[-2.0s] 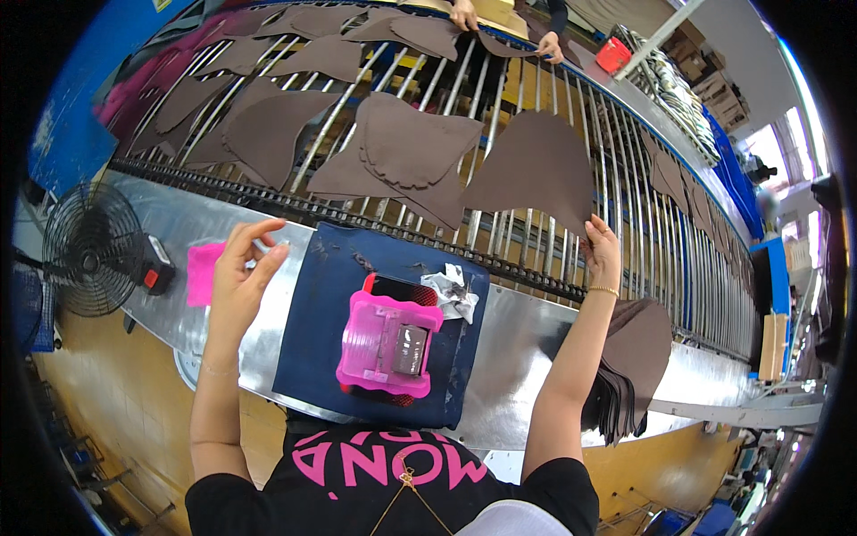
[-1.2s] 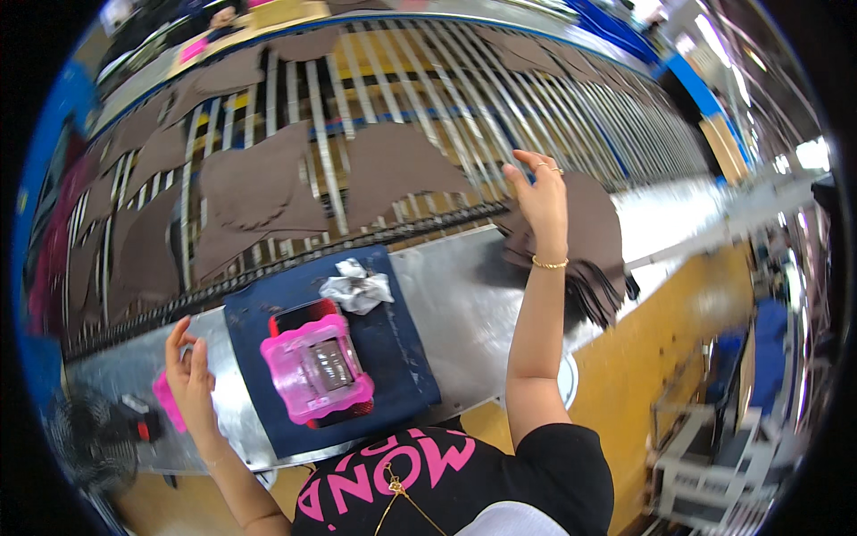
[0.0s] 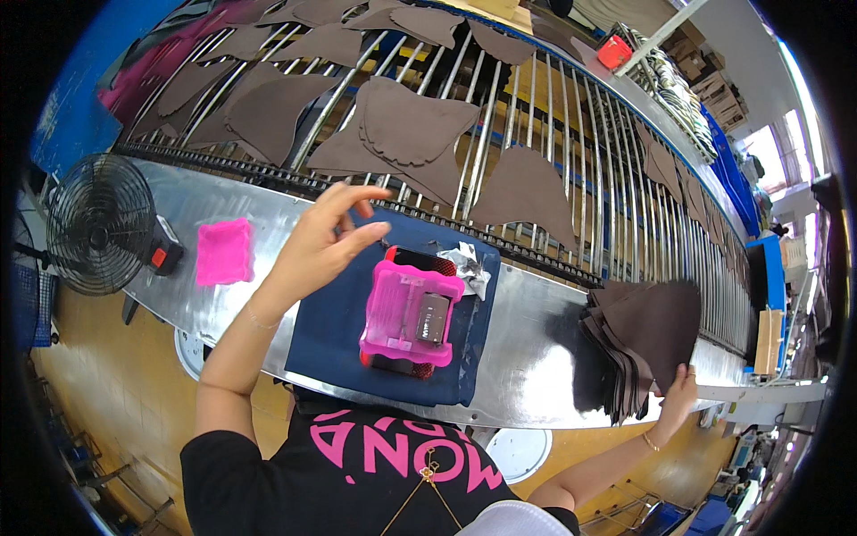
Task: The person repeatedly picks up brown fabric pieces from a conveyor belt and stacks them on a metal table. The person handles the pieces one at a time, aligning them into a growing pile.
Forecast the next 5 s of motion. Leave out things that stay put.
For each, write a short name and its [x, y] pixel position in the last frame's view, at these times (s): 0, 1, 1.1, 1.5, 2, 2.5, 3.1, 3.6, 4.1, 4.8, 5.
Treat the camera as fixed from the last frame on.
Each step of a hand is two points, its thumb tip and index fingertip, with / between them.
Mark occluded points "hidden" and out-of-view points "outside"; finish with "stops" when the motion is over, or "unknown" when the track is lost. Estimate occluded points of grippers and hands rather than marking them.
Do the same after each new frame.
brown fabric piece: [656, 322] [437, 272] [465, 294] [579, 361] [565, 181] [496, 175] [476, 167] stops
scalloped brown fabric piece: hidden [641, 321] [641, 321] [641, 321] [641, 321] [641, 321] [638, 328] [669, 317] [499, 159] [535, 318] [592, 358]
left hand: [383, 234]/[387, 197] [279, 260]/[283, 255] [324, 276]/[327, 269] [460, 319]/[460, 314] [447, 141]/[444, 102] [333, 168]/[327, 130] [394, 180]/[394, 139] [421, 209]/[426, 172] [309, 144]/[323, 123] [391, 282]/[393, 271] [460, 307]/[462, 302]
right hand: [681, 364]/[683, 367] [487, 333]/[491, 316] [503, 346]/[508, 328] [587, 402]/[592, 400] [603, 234]/[607, 230] [557, 199]/[563, 201] [642, 375]/[650, 385] [690, 369]/[691, 365] [499, 293]/[513, 278] [538, 358]/[547, 347] [599, 392]/[603, 390]

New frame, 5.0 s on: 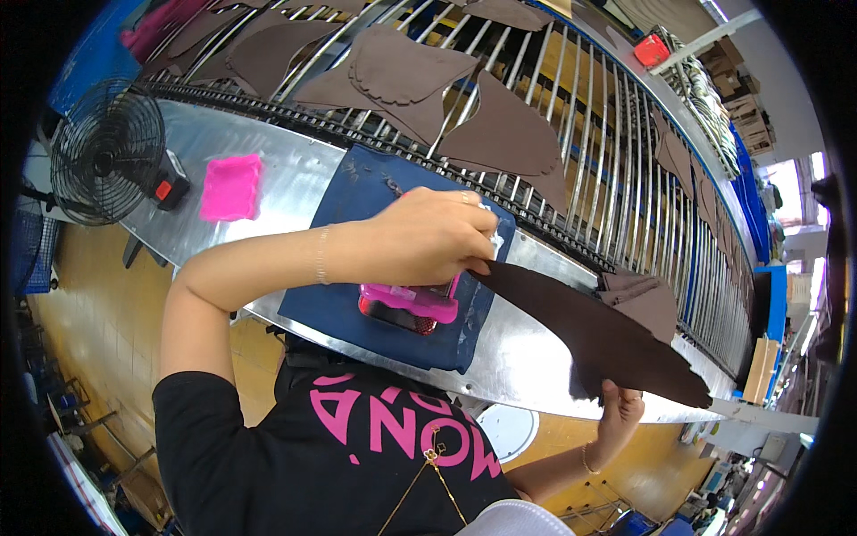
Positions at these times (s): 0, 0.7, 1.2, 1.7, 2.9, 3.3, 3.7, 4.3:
scalloped brown fabric piece: [603, 338] [586, 151] [518, 118] [490, 107] stops
scalloped brown fabric piece: [648, 306] [648, 306] [648, 306] [649, 326] [597, 93] [436, 116] [538, 271] [646, 114]
left hand: [474, 263]/[478, 257] [652, 95]/[656, 96] [478, 44]/[521, 20] [453, 95]/[484, 60] [440, 107]/[451, 91] [253, 142]/[251, 141] [387, 220]/[387, 211] [466, 160]/[470, 127]
right hand: [600, 380]/[604, 380] [599, 191]/[602, 197] [537, 150]/[540, 159] [640, 369]/[646, 383] [607, 260]/[615, 267] [466, 260]/[475, 248] [538, 315]/[544, 308] [666, 228]/[667, 216]

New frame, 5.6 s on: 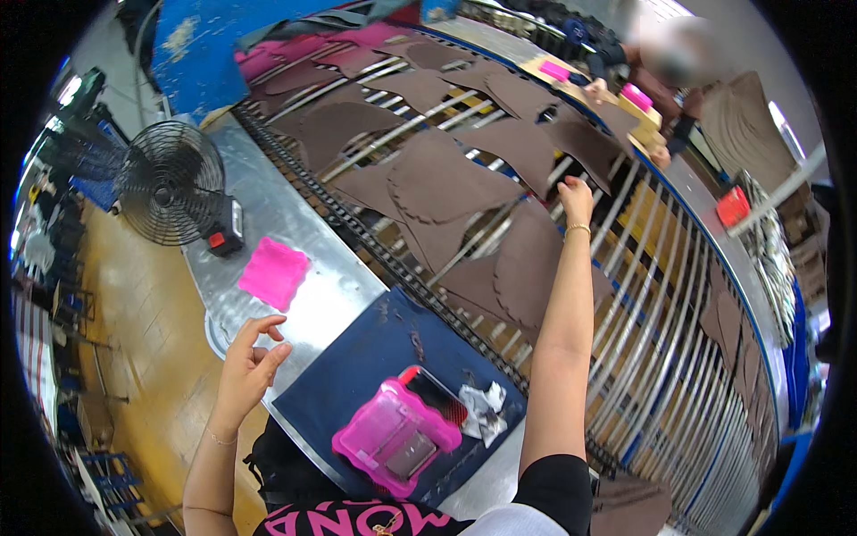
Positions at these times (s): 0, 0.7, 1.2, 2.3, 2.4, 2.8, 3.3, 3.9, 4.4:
scalloped brown fabric piece: [632, 509] [632, 509] [629, 516] [448, 325] [457, 350] [491, 506] [628, 486] [542, 284] [530, 285]
left hand: [286, 351]/[281, 325] [382, 328]/[395, 309] [374, 352]/[388, 335] [254, 267]/[259, 257] [265, 287]/[269, 282] [388, 411]/[398, 408] [629, 440]/[639, 405] [504, 245]/[503, 249] [515, 260]/[511, 234]
right hand: [557, 184]/[563, 180] outside outside [438, 446]/[447, 441] [446, 456]/[458, 452] [518, 525]/[522, 519] outside outside outside

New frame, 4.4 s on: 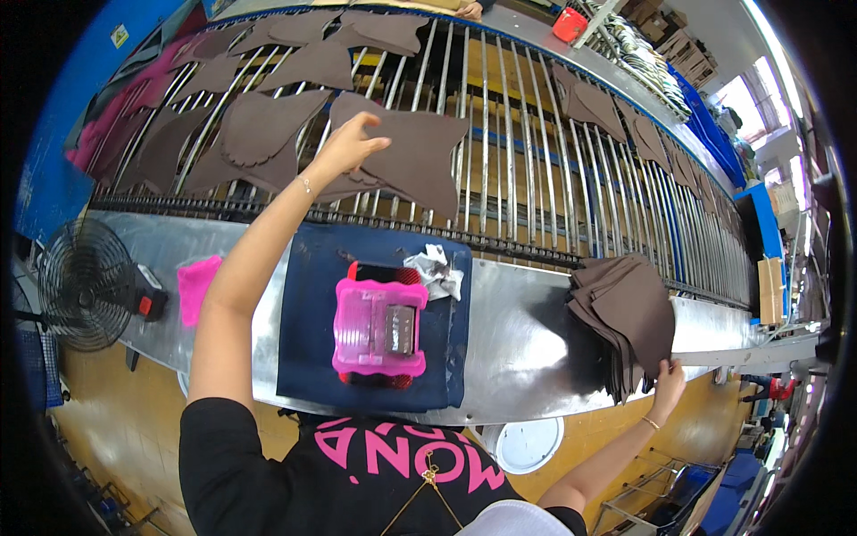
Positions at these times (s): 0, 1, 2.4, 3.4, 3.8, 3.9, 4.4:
scalloped brown fabric piece: [640, 311] [362, 188] [419, 64] [433, 82] [433, 82] [433, 82] hidden
scalloped brown fabric piece: hidden [628, 298] [628, 298] [631, 302] [643, 309] [659, 293] [435, 163]
left hand: [381, 145]/[368, 129] [190, 282]/[190, 274] [239, 273]/[218, 248] [313, 235]/[314, 209] [316, 243]/[319, 214] [327, 244]/[331, 216] [243, 205]/[248, 188]
right hand: [659, 354]/[665, 357] [418, 316]/[421, 304] [468, 95]/[469, 91] [638, 341]/[647, 351] [657, 350]/[664, 351] [676, 337]/[679, 332] [485, 297]/[498, 277]

